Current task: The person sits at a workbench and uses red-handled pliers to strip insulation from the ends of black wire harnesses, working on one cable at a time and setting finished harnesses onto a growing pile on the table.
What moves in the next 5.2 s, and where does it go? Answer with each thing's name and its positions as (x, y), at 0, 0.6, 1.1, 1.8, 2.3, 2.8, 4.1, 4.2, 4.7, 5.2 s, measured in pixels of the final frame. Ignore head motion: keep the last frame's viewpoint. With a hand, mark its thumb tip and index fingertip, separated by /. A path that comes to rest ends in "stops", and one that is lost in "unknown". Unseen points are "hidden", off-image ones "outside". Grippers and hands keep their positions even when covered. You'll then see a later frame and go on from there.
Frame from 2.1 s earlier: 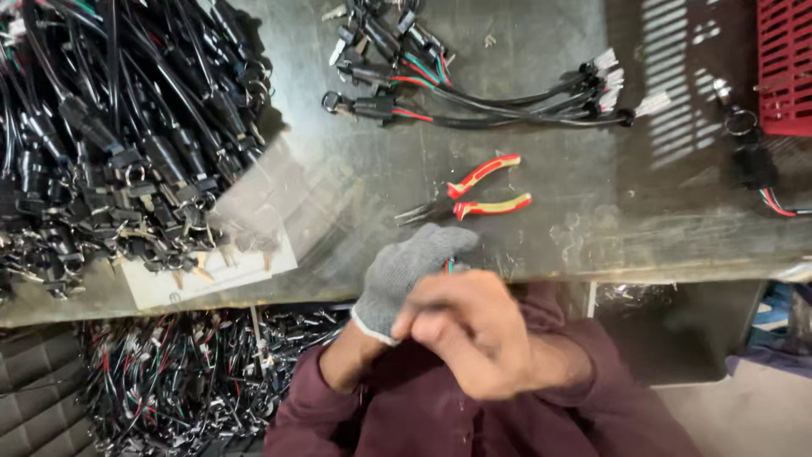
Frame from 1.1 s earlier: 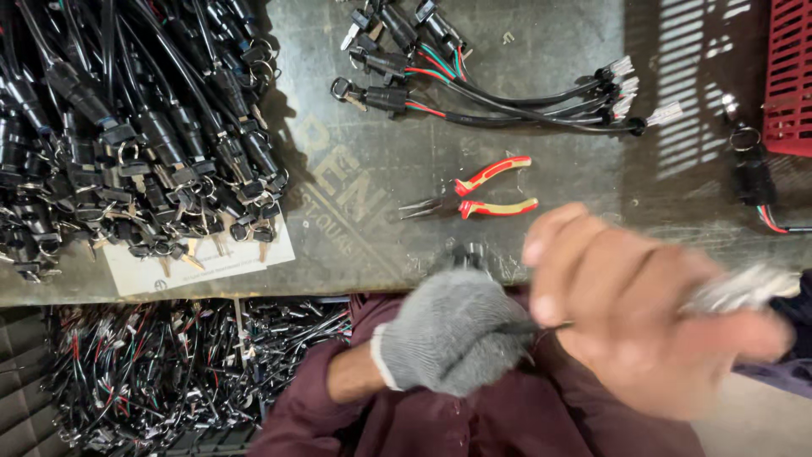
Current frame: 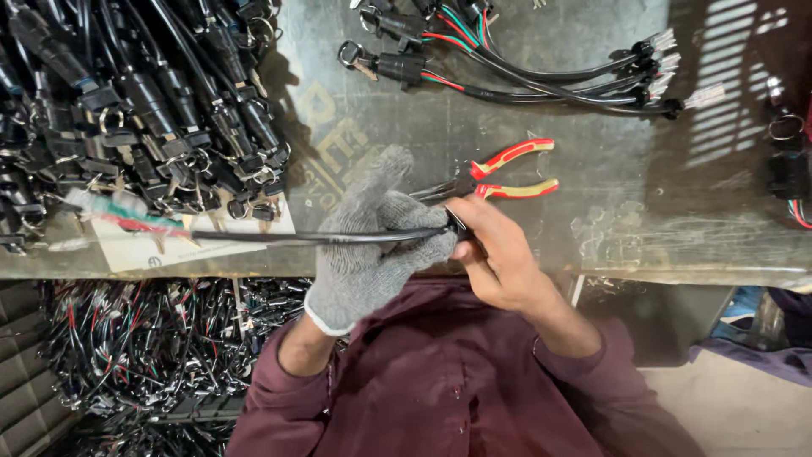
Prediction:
red and yellow pliers: (485, 180) (485, 180) (485, 180) (491, 193) (481, 223) (488, 211) (478, 218) (495, 233) (499, 160) (499, 160)
black key switch wire harness: (324, 237) (348, 197) (437, 277) (411, 133) (529, 161) (503, 128) (553, 199) (557, 184) hidden hidden
left hand: (440, 247)/(410, 181) (454, 262)/(466, 222) (450, 289)/(456, 266) (407, 220)/(412, 188) (435, 268)/(422, 217) (461, 246)/(437, 176) (467, 301)/(487, 224) (463, 299)/(474, 222) (212, 164)/(150, 115) (400, 167)/(360, 119)
right hand: (460, 242)/(447, 206) (455, 247)/(428, 229) (444, 295)/(425, 279) (474, 208)/(501, 163) (453, 222)/(479, 203) (478, 219)/(487, 190) (440, 219)/(478, 208) (431, 225)/(475, 211) (465, 133)/(508, 66) (489, 93)/(508, 68)

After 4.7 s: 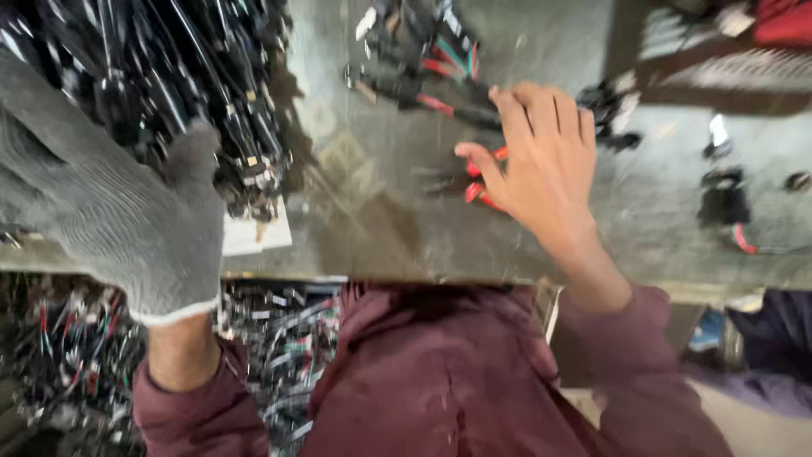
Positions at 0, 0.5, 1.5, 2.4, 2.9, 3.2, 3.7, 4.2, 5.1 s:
black key switch wire harness: hidden hidden hidden (762, 3) (715, 65) (754, 28) outside stops
left hand: (221, 166)/(166, 119) (393, 181)/(358, 135) (428, 153)/(438, 76) (475, 121)/(460, 51) (480, 114)/(475, 50) (475, 123)/(478, 73) (474, 122)/(481, 73) (478, 117)/(483, 70) (497, 130)/(488, 65)
right hand: (453, 153)/(493, 97) (476, 120)/(493, 99) (545, 65)/(594, 39) outside (667, 57)/(687, 49) outside/(777, 5) outside outside unknown

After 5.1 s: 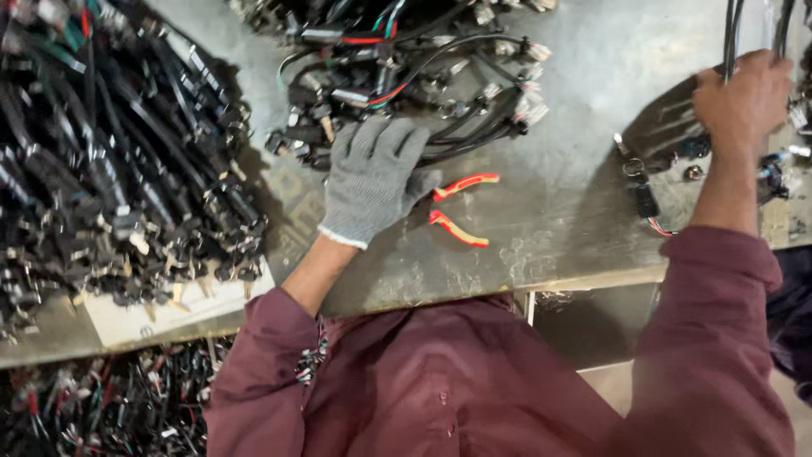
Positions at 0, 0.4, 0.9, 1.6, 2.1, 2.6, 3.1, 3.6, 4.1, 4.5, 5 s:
black key switch wire harness: (740, 84) (733, 98) (532, 208) (394, 328) (461, 346) (408, 234) (339, 274) (318, 292) (316, 231) (310, 243) (351, 252)
left hand: (438, 177)/(420, 128) (416, 216)/(394, 168) (462, 322)/(451, 287) (329, 359)/(362, 334) (444, 346)/(448, 327) (399, 289)/(400, 263) (392, 267)/(380, 250) (401, 279)/(385, 259) (411, 272)/(383, 214) (411, 294)/(411, 269) (406, 304)/(407, 291)

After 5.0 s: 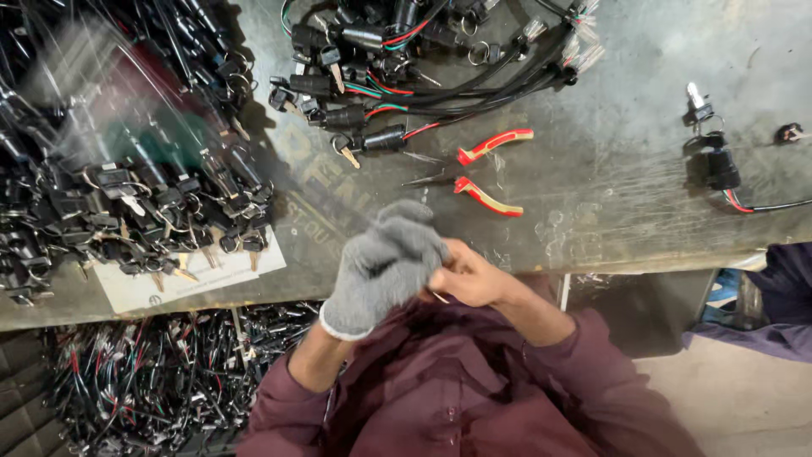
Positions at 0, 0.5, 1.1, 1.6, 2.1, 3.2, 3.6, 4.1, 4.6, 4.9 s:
red and yellow pliers: (468, 171) (465, 172) (452, 237) (444, 236) (458, 244) (457, 247) (461, 253) (455, 254) (489, 160) (489, 160)
black key switch wire harness: (368, 222) (356, 140) (456, 157) (437, 145) (467, 150) (494, 196) (495, 192) (494, 205) (415, 156) (361, 122)
black key switch wire harness: (428, 112) (428, 112) (428, 112) (428, 112) (428, 112) (428, 112) (428, 112) (428, 112) (428, 112) (448, 115)
left hand: (427, 280)/(428, 265) (385, 225)/(392, 199) (405, 268)/(390, 214) (431, 277)/(398, 214) (402, 271)/(395, 216) (438, 303)/(425, 227) (445, 304)/(434, 227) (433, 300)/(423, 229) (267, 184)/(192, 148) (405, 172)/(360, 98)
right hand: (429, 279)/(408, 266) (438, 211)/(473, 155) (432, 228)/(444, 211) (438, 247)/(441, 222) (456, 245)/(466, 229) (429, 260)/(456, 243) (424, 252)/(451, 238) (433, 271)/(450, 244) (435, 148)/(441, 114) (445, 134)/(440, 127)

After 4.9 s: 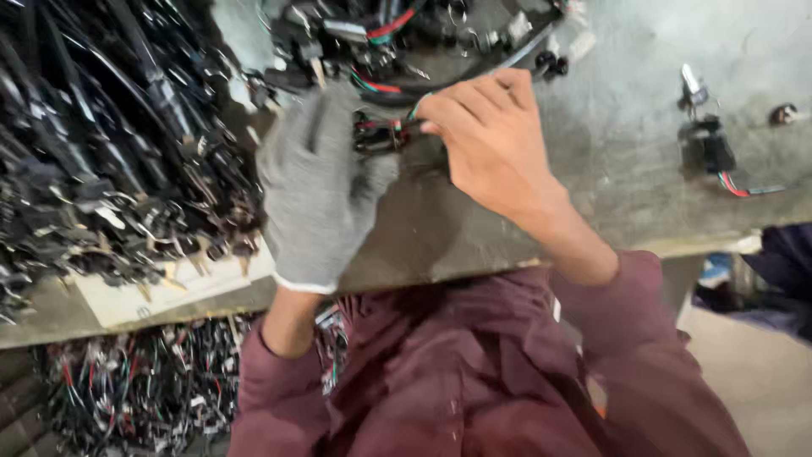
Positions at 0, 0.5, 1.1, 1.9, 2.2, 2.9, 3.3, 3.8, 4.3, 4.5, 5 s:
black key switch wire harness: (323, 104) (230, 49) stops
black key switch wire harness: (438, 107) (458, 116) (357, 73) (377, 303) (345, 308) (489, 241) (368, 280) (322, 235) (377, 154) (357, 217) (389, 295)
black key switch wire harness: (450, 119) (458, 132) (449, 71) (455, 61) stops
left hand: (394, 168)/(344, 91) (374, 165)/(368, 145) (251, 78)/(282, 80) (340, 297)/(376, 266) (348, 326)/(347, 280) (439, 303)/(457, 292) (441, 283)/(433, 253) (452, 280)/(433, 250) (431, 277)/(402, 228) (435, 288)/(421, 231) (432, 322)/(432, 299)
right hand: (435, 126)/(430, 119) (461, 124)/(455, 107) (411, 131)/(413, 57) (391, 335)/(401, 315) (414, 333)/(424, 288) (582, 221)/(549, 205) (465, 266)/(457, 238) (468, 268)/(455, 243) (439, 252)/(426, 237) (435, 277)/(423, 270) (438, 310)/(412, 297)

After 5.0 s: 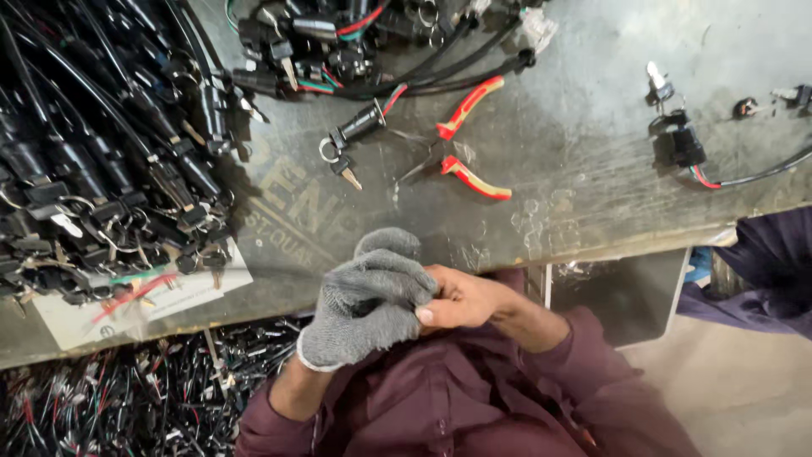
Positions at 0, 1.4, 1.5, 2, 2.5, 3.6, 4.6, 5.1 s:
red and yellow pliers: (453, 147) (453, 147) (453, 147) (453, 147) (470, 160) (407, 250) (415, 267) (413, 237)
black key switch wire harness: (368, 302) (311, 146) (318, 131) (321, 132) (374, 164) (401, 155) (460, 262) (443, 159)
left hand: (413, 326)/(411, 303) (304, 219)/(318, 183) (308, 220)/(323, 185) (316, 236)/(325, 210) (327, 292)/(343, 262) (377, 291)/(345, 234) (406, 330)/(392, 250) (351, 278)/(336, 220)
right hand: (421, 317)/(394, 305) (317, 402)/(330, 385) (300, 377)/(309, 361) (326, 385)/(322, 356) (445, 201)/(468, 161) (394, 258)/(390, 232) (378, 265)/(407, 249) (401, 237)/(410, 207)

